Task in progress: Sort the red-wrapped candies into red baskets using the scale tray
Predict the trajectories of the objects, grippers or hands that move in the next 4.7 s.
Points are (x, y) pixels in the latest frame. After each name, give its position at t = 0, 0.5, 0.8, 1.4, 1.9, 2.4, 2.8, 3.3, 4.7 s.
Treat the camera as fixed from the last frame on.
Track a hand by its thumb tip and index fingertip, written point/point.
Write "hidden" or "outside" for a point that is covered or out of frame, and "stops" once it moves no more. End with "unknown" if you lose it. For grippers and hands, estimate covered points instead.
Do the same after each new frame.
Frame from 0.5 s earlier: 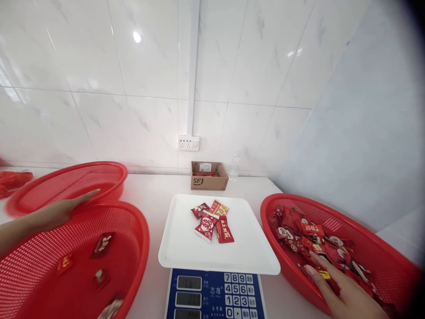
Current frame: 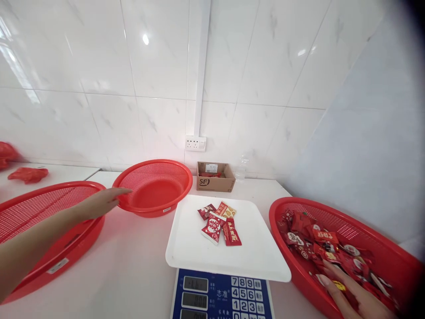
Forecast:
red and white candy packet: (213, 227) (213, 227) (215, 224) (180, 183) (139, 190) stops
small dark red candy packet: (207, 212) (207, 212) (207, 212) (207, 212) (210, 209) (170, 197) (149, 191) stops
yellow and red snack packet: (226, 211) (226, 211) (226, 211) (226, 211) (226, 211) (226, 211) (225, 217) (212, 208) hidden
long red candy packet: (231, 232) (231, 232) (230, 231) (226, 224) hidden hidden hidden (229, 235) (184, 190)
left hand: (119, 198)/(131, 192) (157, 202)/(163, 198) (221, 229)/(213, 218) (178, 190)/(180, 182) (211, 212)/(210, 204) (180, 184)/(178, 177) (223, 214)/(220, 206) (211, 205)/(211, 199) (182, 189)/(181, 187)

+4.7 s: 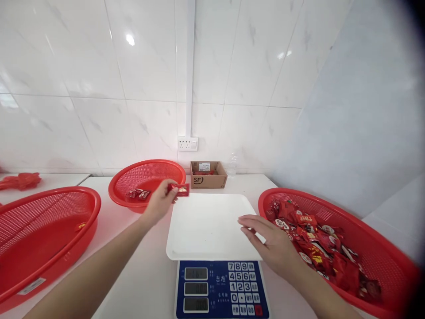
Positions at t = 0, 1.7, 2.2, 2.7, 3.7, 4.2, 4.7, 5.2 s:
long red candy packet: (179, 190) (163, 193) stops
small maroon candy with portrait: hidden hidden hidden (210, 216) (206, 208) stops
left hand: (178, 188)/(177, 186) (164, 213)/(163, 210) (166, 214)/(165, 210) stops

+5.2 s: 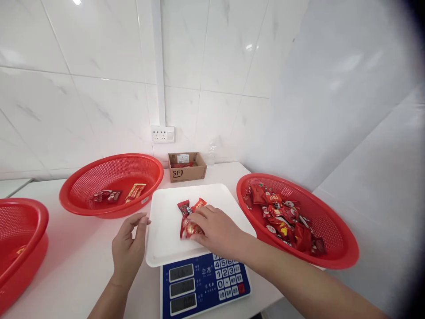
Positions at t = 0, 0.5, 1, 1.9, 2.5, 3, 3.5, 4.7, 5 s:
red packet with gold pattern: (189, 228) (192, 217) (192, 217) (192, 217) (192, 217) (192, 217) (204, 207) (204, 211) (205, 210)
left hand: (144, 219)/(144, 216) (143, 219)/(143, 216) (146, 219)/(144, 215) (145, 220)/(144, 216) (145, 220)/(145, 216) (152, 219)/(153, 216) (218, 239)/(217, 216) (217, 224)/(213, 201) (216, 224)/(211, 198)
right hand: (192, 234)/(186, 219) (192, 212)/(188, 196) (272, 216)/(272, 210) (218, 202)/(212, 198) (213, 205)/(203, 199) (226, 219)/(219, 212) (268, 224)/(262, 217) (264, 227)/(259, 219) (264, 227)/(259, 218)

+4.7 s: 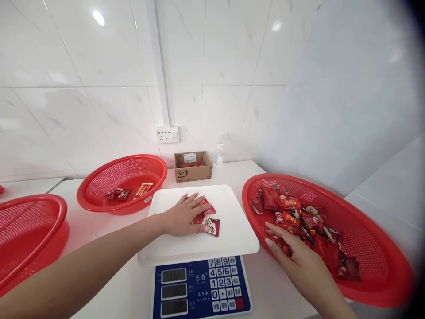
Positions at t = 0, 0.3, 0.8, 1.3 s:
right hand: (268, 237)/(265, 226) (268, 237)/(265, 226) (268, 237)/(264, 226) (249, 225)/(245, 215)

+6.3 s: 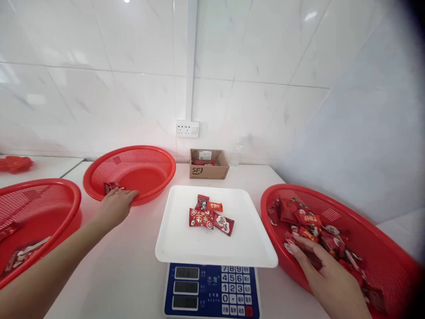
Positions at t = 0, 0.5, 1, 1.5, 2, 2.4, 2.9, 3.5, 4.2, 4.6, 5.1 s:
dark red packet with white label: (223, 224) (221, 220) (225, 223) (209, 246) (189, 235) (183, 224) (183, 224) (183, 224) (183, 224) (192, 229) (193, 224)
red packet with gold pattern: (201, 219) (208, 220) (203, 222) (201, 221) (201, 219) (216, 221) (219, 240) (218, 245) (223, 239) (214, 227) (220, 238)
left hand: (131, 200)/(138, 195) (205, 221)/(208, 217) (210, 222)/(214, 214) (209, 236)/(207, 242) (189, 224)/(186, 220) (209, 225)/(209, 222) (219, 247)/(218, 239) (222, 253)/(212, 257) (208, 246)/(207, 239) (188, 226)/(195, 226) (201, 211)/(201, 205)
right hand: (293, 245)/(293, 240) (222, 225)/(218, 216) (222, 225)/(218, 218) (207, 241)/(217, 258) (205, 228)/(200, 217) (215, 228)/(216, 210) (221, 238)/(217, 237) (220, 241)/(228, 256) (227, 229)/(233, 247) (220, 214)/(230, 232) (221, 207)/(219, 203)

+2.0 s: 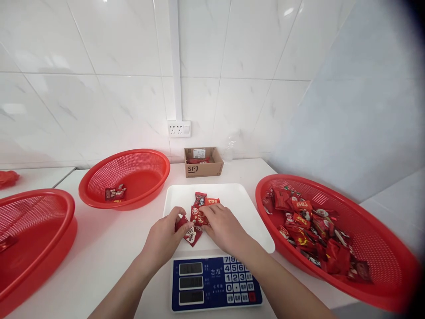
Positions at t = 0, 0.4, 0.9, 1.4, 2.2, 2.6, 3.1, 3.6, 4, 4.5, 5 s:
small maroon candy with portrait: (200, 198) (200, 198) (200, 198) (200, 198) (200, 198) (200, 198) (199, 201) (204, 198) (210, 196) (211, 196) (207, 196)
small orange-red candy: (212, 202) (212, 202) (212, 202) (212, 202) (212, 202) (212, 202) (212, 202) (217, 201) (225, 199) (227, 194) (222, 197)
dark red packet with white label: (189, 231) (181, 220) (181, 220) (181, 220) (181, 220) (191, 225) (191, 220) stops
red packet with gold pattern: (199, 215) (213, 214) (217, 231) (215, 236) (220, 229) (211, 220) (216, 228) stops
left hand: (188, 221)/(185, 218) (208, 219)/(207, 217) (218, 239)/(217, 232) (222, 244)/(212, 249) (207, 239)/(206, 233) (187, 223)/(194, 223) (199, 207)/(199, 202) (202, 204)/(209, 187) (208, 204)/(212, 186) (211, 196)/(209, 193) (210, 182)/(206, 191)
right hand: (204, 224)/(198, 213) (213, 222)/(213, 205) (219, 230)/(216, 230) (219, 233)/(227, 247) (225, 221)/(232, 238) (217, 208)/(228, 224) (217, 201)/(215, 198) (218, 201)/(215, 203) (225, 192)/(219, 194) (216, 189)/(222, 200) (212, 194)/(217, 208)

